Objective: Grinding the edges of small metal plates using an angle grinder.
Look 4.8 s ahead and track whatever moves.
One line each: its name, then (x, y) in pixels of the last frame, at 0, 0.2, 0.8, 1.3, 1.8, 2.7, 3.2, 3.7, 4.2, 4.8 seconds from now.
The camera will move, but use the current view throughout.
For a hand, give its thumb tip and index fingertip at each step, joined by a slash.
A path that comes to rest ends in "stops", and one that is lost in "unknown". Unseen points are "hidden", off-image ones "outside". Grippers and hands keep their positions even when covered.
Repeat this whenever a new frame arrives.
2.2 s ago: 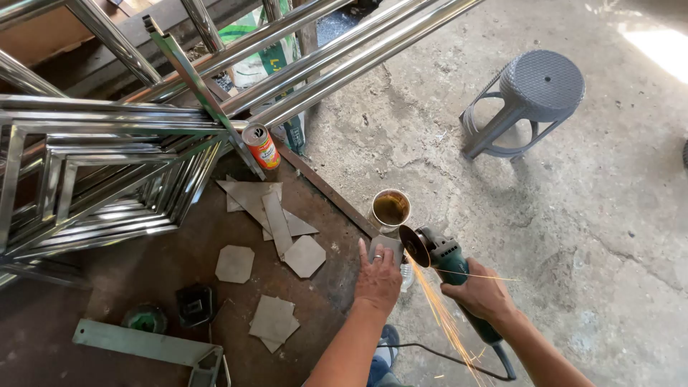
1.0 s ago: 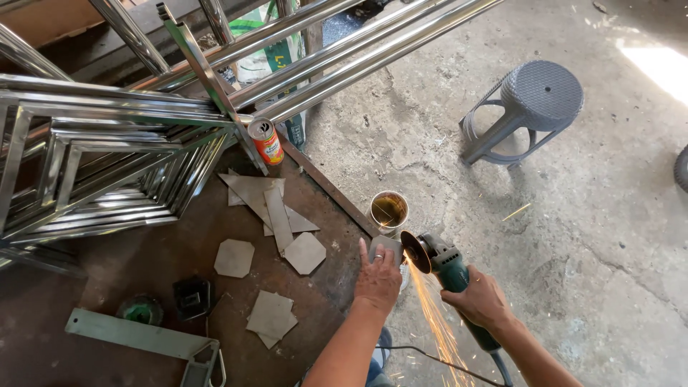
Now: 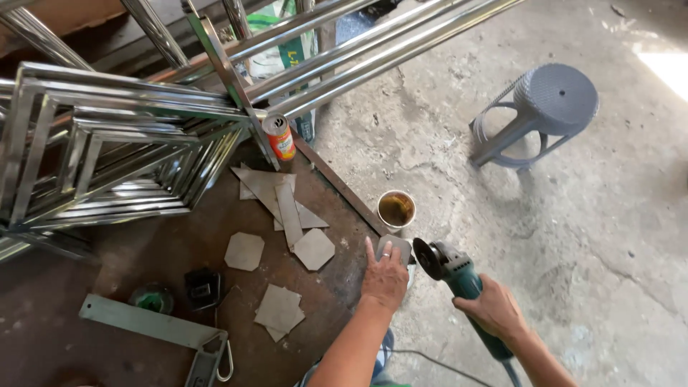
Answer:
green angle grinder: (464, 284) (477, 292) (490, 320) (483, 304) (487, 313) (497, 305) (479, 279) (463, 263) stops
small metal plate with clipped corners: (393, 252) (392, 248) (276, 249) stops
small square metal plate: (277, 307) (277, 307) (277, 307) (272, 298) (288, 297) (399, 255) stops
left hand: (399, 267)/(397, 263) (408, 263)/(382, 232) (257, 269)/(246, 274) (288, 307)/(250, 298) (272, 297)/(274, 288) (395, 275)/(390, 246) (394, 272)/(398, 250) (394, 281)/(399, 258) stops
right hand: (457, 304)/(469, 293) (468, 309)/(486, 311) (479, 338)/(501, 343) (472, 324)/(491, 329) (477, 330)/(493, 337) (483, 318)/(498, 319) (469, 297)/(482, 287) (457, 282)/(469, 272) stops

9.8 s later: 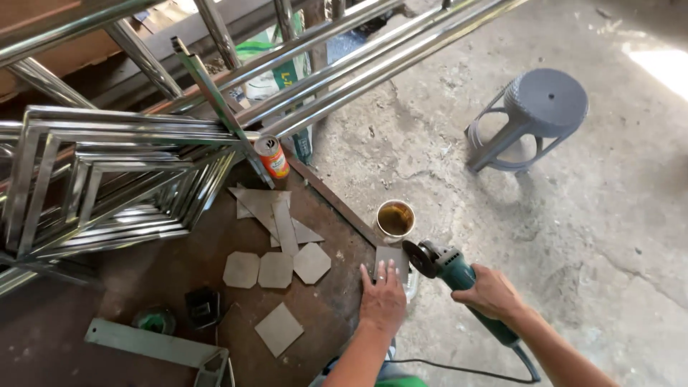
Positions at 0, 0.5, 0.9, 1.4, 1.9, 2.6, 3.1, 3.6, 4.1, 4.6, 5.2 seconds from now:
green angle grinder: (458, 276) (485, 294) (478, 285) (456, 274) (459, 277) (461, 278) stops
left hand: (398, 290)/(395, 270) (382, 289)/(385, 246) (384, 282)/(390, 263) (381, 295)/(388, 273) (386, 295)/(388, 275) (389, 295)/(390, 276) (390, 295)/(390, 275) (392, 297)/(390, 275) (392, 292)/(390, 271) (394, 293)/(391, 277) (395, 293)/(392, 277)
right hand: (457, 297)/(466, 285) (479, 314)/(488, 306) (472, 305)/(482, 294) (444, 293)/(463, 282) (446, 295)/(464, 283) (448, 296)/(465, 282) (447, 298)/(465, 282) (446, 301)/(466, 284) (462, 307)/(471, 288) (457, 298)/(470, 288) (457, 304)/(467, 286)

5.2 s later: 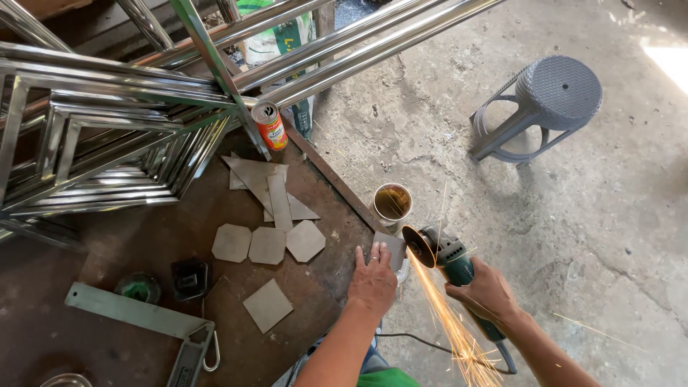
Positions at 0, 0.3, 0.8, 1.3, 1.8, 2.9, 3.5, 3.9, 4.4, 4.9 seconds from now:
green angle grinder: (458, 270) (459, 273) (458, 277) (459, 279) (460, 280) (477, 288) (452, 253) (453, 255) (450, 255) (454, 261)
left hand: (387, 277)/(385, 261) (385, 278)/(384, 260) (386, 275)/(384, 256) (386, 278)/(385, 260) (389, 282)/(385, 260) (386, 260)/(390, 242) (379, 279)/(385, 254) (384, 276)/(386, 257) stops
right hand: (448, 291)/(460, 275) (449, 294)/(462, 277) (453, 299)/(466, 284) (452, 301)/(462, 280) (454, 301)/(465, 289) (468, 305)/(479, 296) (450, 272)/(458, 259) (451, 274)/(458, 260) (449, 275)/(458, 260) (440, 279)/(462, 267)

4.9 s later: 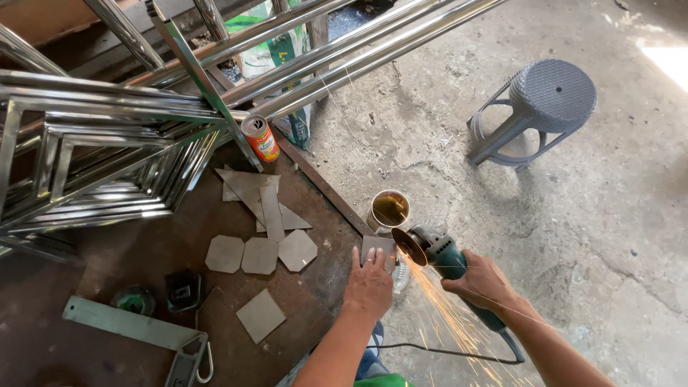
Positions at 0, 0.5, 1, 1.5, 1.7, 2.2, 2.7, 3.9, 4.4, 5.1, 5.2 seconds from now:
green angle grinder: (449, 264) (443, 258) (446, 265) (450, 266) (451, 269) (442, 256) (449, 263) (447, 264) (482, 290) stops
left hand: (383, 283)/(384, 262) (384, 283)/(380, 264) (382, 282)/(380, 262) (387, 285)/(384, 269) (386, 281)/(383, 269) (386, 280)/(384, 271) (390, 280)/(386, 269) (388, 278)/(384, 263) (402, 251)/(365, 229) (382, 264)/(377, 219) (385, 277)/(392, 224)
right hand: (435, 283)/(457, 270) (428, 277)/(449, 264) (424, 280)/(446, 265) (431, 284)/(452, 270) (444, 290)/(453, 274) (441, 277)/(449, 260) (443, 286)/(452, 268) (447, 284)/(456, 272) (473, 305)/(486, 300) (474, 309)/(484, 306) (471, 309)/(483, 309)

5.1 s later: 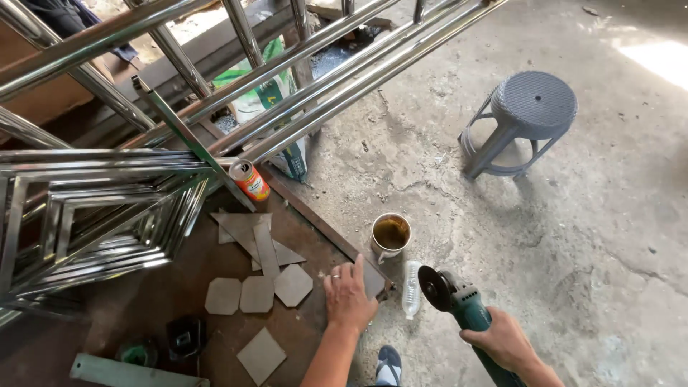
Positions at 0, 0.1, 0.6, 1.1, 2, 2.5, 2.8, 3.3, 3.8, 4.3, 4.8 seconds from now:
green angle grinder: (470, 316) (469, 318) (448, 289) (439, 284) (440, 289) (434, 286) (433, 287) (436, 291) (432, 286) (437, 291) (431, 286)
left hand: (369, 298)/(359, 253) (373, 312)/(373, 257) (376, 317)/(379, 291) (372, 321)/(377, 300) (386, 320)/(373, 297) (386, 322)/(375, 305) stops
right hand: (465, 336)/(476, 331) (462, 336)/(475, 334) (443, 311)/(452, 297) (437, 305)/(446, 290) (438, 311)/(447, 297) (430, 309)/(439, 293) (430, 310)/(437, 292) (429, 313)/(441, 297) (430, 308)/(441, 293) (432, 314)/(442, 298) (426, 307)/(437, 290)

